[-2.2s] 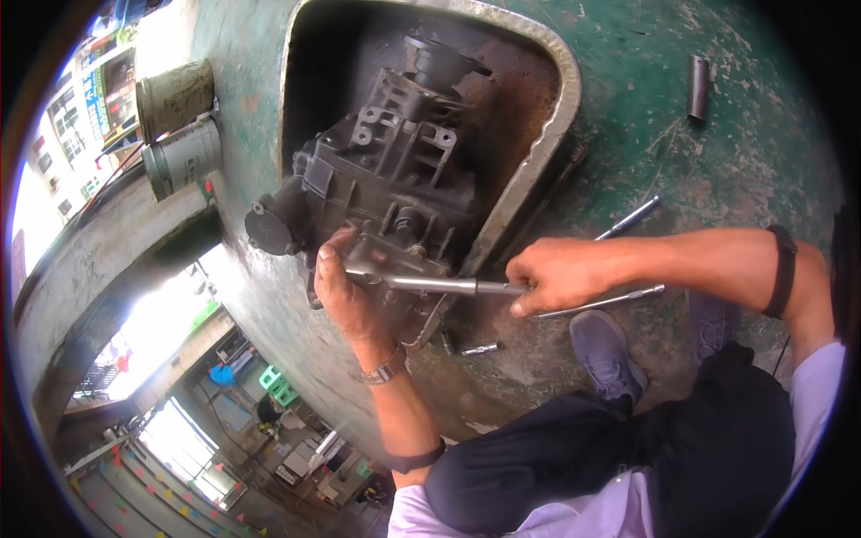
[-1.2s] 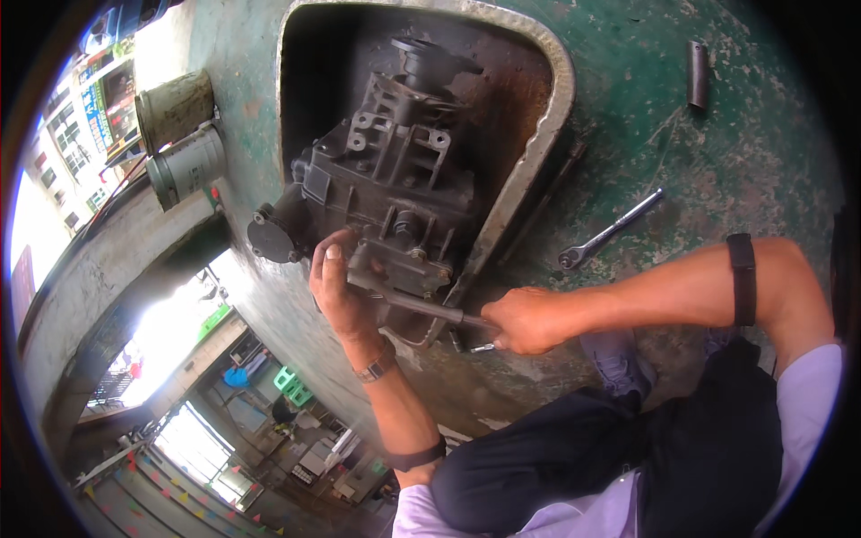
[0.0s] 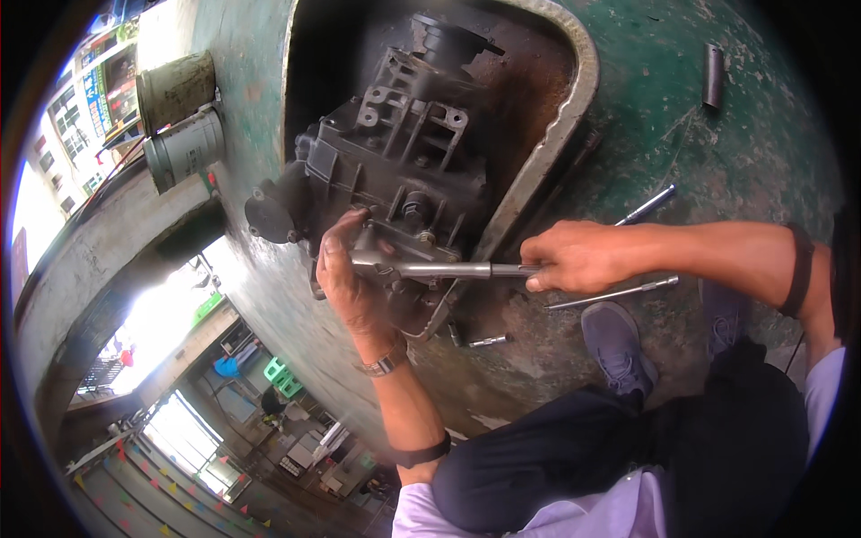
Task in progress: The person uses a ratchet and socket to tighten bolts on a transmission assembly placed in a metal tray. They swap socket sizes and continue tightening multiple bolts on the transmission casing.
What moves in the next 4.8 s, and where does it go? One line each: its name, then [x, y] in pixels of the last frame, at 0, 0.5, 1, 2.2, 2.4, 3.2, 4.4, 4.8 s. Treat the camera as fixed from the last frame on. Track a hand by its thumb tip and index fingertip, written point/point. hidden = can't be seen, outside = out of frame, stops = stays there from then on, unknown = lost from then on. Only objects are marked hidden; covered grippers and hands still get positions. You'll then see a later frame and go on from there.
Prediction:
long chrome ratchet wrench with socket: [465, 270] [440, 235] [468, 254] [394, 177] [461, 281] [467, 272] [414, 185] [453, 303]
right hand: [531, 292]/[540, 278] [502, 237]/[524, 211] [543, 266]/[551, 247] [445, 135]/[476, 121] [521, 307]/[538, 293] [517, 294]/[537, 278] [473, 189]/[490, 162] [503, 330]/[518, 320]

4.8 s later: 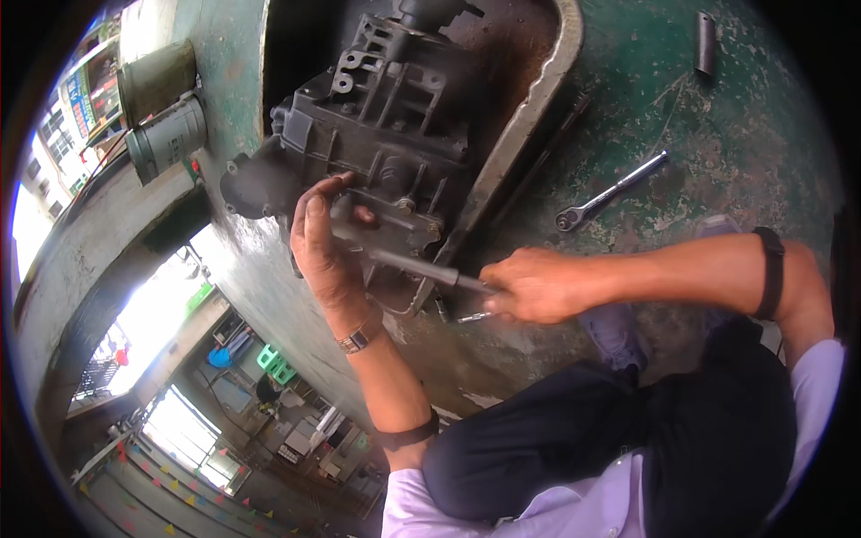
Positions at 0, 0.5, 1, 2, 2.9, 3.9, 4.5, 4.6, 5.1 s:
long chrome ratchet wrench with socket: [436, 273] [366, 146] [435, 183] [444, 211] [436, 261] [359, 143] [432, 178] [363, 139] [442, 253]
left hand: [311, 198]/[338, 179] [293, 212]/[341, 181] [309, 205]/[338, 181] [311, 206]/[338, 185] [308, 197]/[342, 179] [293, 218]/[334, 183] [290, 218]/[330, 180] [289, 223]/[335, 183] [292, 214]/[331, 180]
right hand: [489, 301]/[506, 291] [424, 115]/[442, 85] [482, 184]/[504, 161] [496, 214]/[516, 199] [492, 291]/[510, 276] [473, 130]/[477, 111] [498, 199]/[499, 175] [455, 108]/[454, 92] [490, 291]/[507, 275]

